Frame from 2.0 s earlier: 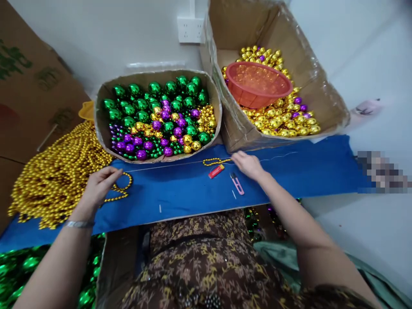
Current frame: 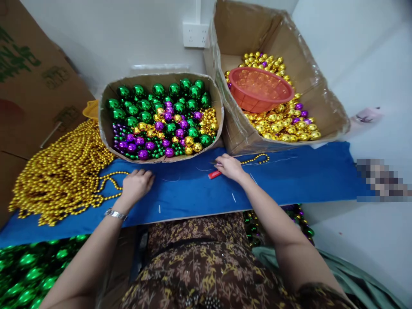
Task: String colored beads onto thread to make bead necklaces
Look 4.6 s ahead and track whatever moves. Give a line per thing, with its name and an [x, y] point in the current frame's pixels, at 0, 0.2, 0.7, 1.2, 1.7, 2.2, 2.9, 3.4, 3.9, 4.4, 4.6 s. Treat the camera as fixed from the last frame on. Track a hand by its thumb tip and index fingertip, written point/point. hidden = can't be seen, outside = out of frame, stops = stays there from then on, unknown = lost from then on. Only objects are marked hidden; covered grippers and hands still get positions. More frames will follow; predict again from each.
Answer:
short gold bead strand: [257, 159] [257, 159] [257, 159] [257, 159] [257, 159] [257, 159] [257, 159] [257, 159] [257, 159] [256, 174] [247, 182]
pink thread snips: [217, 165] [210, 168] [233, 185] [285, 223] [249, 203] [282, 228] [352, 192] [254, 199] [261, 209] [270, 197] [258, 189]
thin white thread: [180, 178] [186, 175] [205, 179] [232, 184] [234, 185] [233, 198] [232, 187] [232, 186] [237, 190] [226, 193] [222, 193]
left hand: [154, 175]/[150, 177] [159, 175]/[156, 169] [210, 179]/[217, 179] [225, 194]/[223, 197] [230, 193]/[226, 198] [230, 195]/[228, 198] [229, 191]/[226, 193] [232, 192]/[228, 194] [226, 182]/[223, 185] [210, 172]/[209, 173] [195, 166]/[193, 166]
right hand: [216, 165]/[215, 162] [213, 167]/[211, 168] [192, 205]/[188, 208] [267, 226]/[258, 219] [232, 199]/[232, 199] [261, 228]/[259, 227] [310, 184]/[311, 170] [238, 196]/[237, 192] [247, 209]/[245, 206] [253, 195]/[250, 188] [246, 188]/[247, 183]

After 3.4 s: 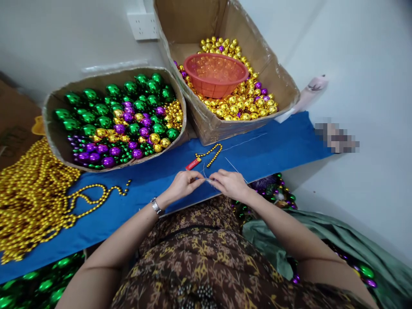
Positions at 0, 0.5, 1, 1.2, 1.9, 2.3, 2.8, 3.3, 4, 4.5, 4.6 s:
short gold bead strand: [214, 151] [214, 151] [204, 157] [196, 165] [196, 161] stops
pink thread snips: [212, 180] [224, 188] [228, 175] [222, 171] stops
long beading needle: [234, 168] [234, 168] [234, 168] [234, 168] [233, 166] [238, 161] [207, 186] [207, 186] [202, 186] [204, 190] [203, 191]
thin white thread: [205, 173] [208, 176] [198, 181] [193, 183] [178, 190] hidden hidden hidden hidden hidden hidden
left hand: [205, 179]/[204, 182] [196, 171]/[195, 175] [161, 164]/[163, 165] [144, 162]/[145, 162] [180, 172]/[179, 175] [178, 173]/[180, 176] [180, 175]/[182, 177] stops
right hand: [212, 182]/[212, 179] [225, 192]/[223, 189] [228, 178]/[225, 172] [222, 173]/[223, 168] [240, 170]/[238, 169] [221, 164]/[223, 161] [197, 182]/[198, 181] [197, 183]/[198, 182] [195, 184]/[194, 184] [193, 187]/[191, 187] [191, 187]/[189, 188]

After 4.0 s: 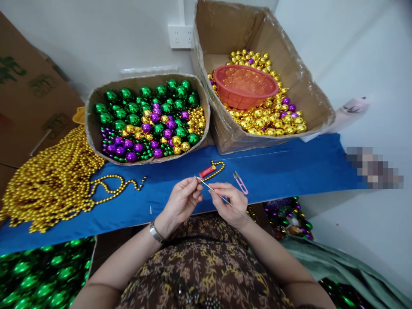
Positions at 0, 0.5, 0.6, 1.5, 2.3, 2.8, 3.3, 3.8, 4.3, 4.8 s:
short gold bead strand: [217, 170] [217, 170] [217, 170] [264, 161] [254, 157] stops
long beading needle: [222, 197] [223, 204] [222, 205] outside [208, 131] [200, 157] [192, 158] [182, 162] [183, 164] [189, 157]
thin white thread: hidden hidden hidden [222, 163] [202, 189] [202, 193] stops
small green bead: hidden hidden hidden hidden hidden hidden hidden [169, 152] [171, 154] [203, 168]
left hand: [199, 179]/[200, 181] [200, 180]/[200, 181] [202, 180]/[199, 183] [200, 178]/[201, 180] [191, 171]/[192, 175] [163, 148]/[163, 153] [169, 150]/[171, 149] [167, 149]/[171, 147] [173, 155]/[169, 150] [177, 144]/[181, 137]
right hand: [212, 193]/[212, 194] [209, 196]/[208, 196] [207, 196]/[206, 196] outside/[325, 23] [221, 158]/[215, 157] [214, 174]/[207, 172] [209, 177]/[202, 175] [203, 179]/[196, 176] [203, 179]/[197, 177] [207, 173]/[203, 171]

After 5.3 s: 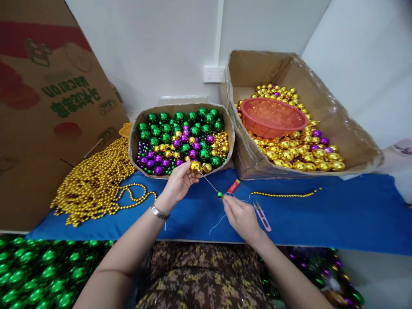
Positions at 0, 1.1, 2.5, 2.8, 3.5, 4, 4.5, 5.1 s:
long beading needle: [212, 185] [212, 190] [204, 189] [202, 188] [205, 190] [198, 186] [197, 187] [200, 189]
small green bead: [220, 195] [218, 196] [217, 198] [215, 197] [211, 196] stops
medium gold bead: [195, 167] [201, 179] [209, 193] [208, 193] [204, 188] [202, 190] stops
small purple bead: hidden hidden hidden hidden [165, 155] [182, 173] [183, 174] [192, 182]
left hand: [191, 160]/[197, 165] [198, 177]/[202, 171] [142, 143]/[143, 141] [144, 147]/[147, 149] [165, 155]/[166, 154] [182, 171]/[186, 169] [182, 171]/[185, 172] [189, 178]/[196, 178]
right hand: [226, 200]/[221, 198] [223, 202]/[218, 200] [222, 202]/[216, 198] [221, 200]/[215, 197] [215, 201]/[211, 198] stops

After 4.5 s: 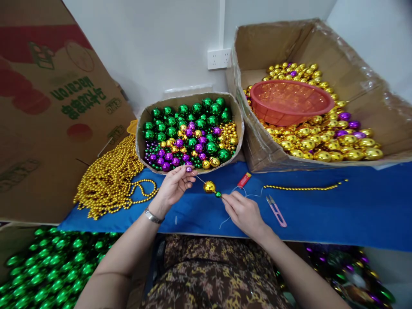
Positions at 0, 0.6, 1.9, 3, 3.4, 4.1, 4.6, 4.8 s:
long beading needle: [205, 182] [207, 184] [227, 174] [215, 191] [218, 191] [217, 181] [227, 174] [228, 173]
thin white thread: [227, 220] [226, 220] [229, 213] [249, 192] [248, 190] [252, 192] [257, 191] [259, 191]
small green bead: [218, 195] [219, 194] hidden hidden hidden hidden [229, 195] [230, 195]
medium gold bead: [209, 187] [210, 187] [230, 196] hidden hidden [229, 203] [233, 201] [235, 201]
small purple bead: [189, 169] [199, 178] hidden hidden hidden [231, 210] [236, 208] [239, 208]
large green bead: hidden hidden hidden [204, 176] [209, 182] [221, 185] [231, 182] [232, 180]
left hand: [188, 167]/[191, 168] [195, 173]/[203, 173] [221, 162]/[231, 157] [201, 176]/[198, 166] [209, 186]/[203, 165] [190, 161]/[192, 163] [227, 153]/[229, 158] [226, 152]/[229, 154]
right hand: [225, 199]/[221, 196] [225, 199]/[221, 196] [235, 188]/[227, 184] [224, 198]/[217, 196] [226, 199]/[220, 197] [232, 198]/[227, 196] [240, 195]/[235, 193] [242, 195]/[235, 193]

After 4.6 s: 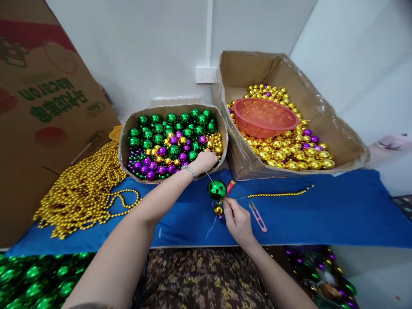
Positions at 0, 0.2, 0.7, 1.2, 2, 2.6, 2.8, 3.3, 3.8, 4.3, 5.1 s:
long beading needle: [213, 183] [214, 182] [205, 185] [200, 187] [205, 202] [203, 188] [204, 189] [198, 190] [197, 191] [197, 191] [198, 197]
large green bead: [217, 191] [218, 189] [209, 190] [205, 193] [200, 198] [204, 213] [204, 214] [207, 211] [207, 211] [207, 211] [205, 213]
small gold bead: hidden hidden [192, 170] [188, 173] [194, 190] [205, 208] [207, 208] hidden hidden hidden hidden
medium purple bead: hidden hidden hidden hidden hidden hidden hidden [178, 170] [177, 173] [175, 175] [184, 189]
left hand: [214, 162]/[216, 167] [212, 161]/[215, 163] [191, 169]/[193, 166] [187, 172]/[188, 173] [194, 188]/[194, 187] [189, 163]/[193, 159] [187, 158]/[191, 155] [177, 165]/[181, 161] [175, 167]/[180, 165] [174, 169]/[180, 166] [183, 184]/[186, 180]
right hand: [225, 203]/[220, 201] [226, 202]/[221, 201] [220, 204]/[215, 203] [217, 206]/[211, 203] [211, 207]/[209, 206] [206, 199]/[202, 200] [209, 199]/[204, 200] [209, 203]/[205, 200] [210, 204]/[204, 199] [210, 204]/[204, 200] [209, 206]/[204, 203]

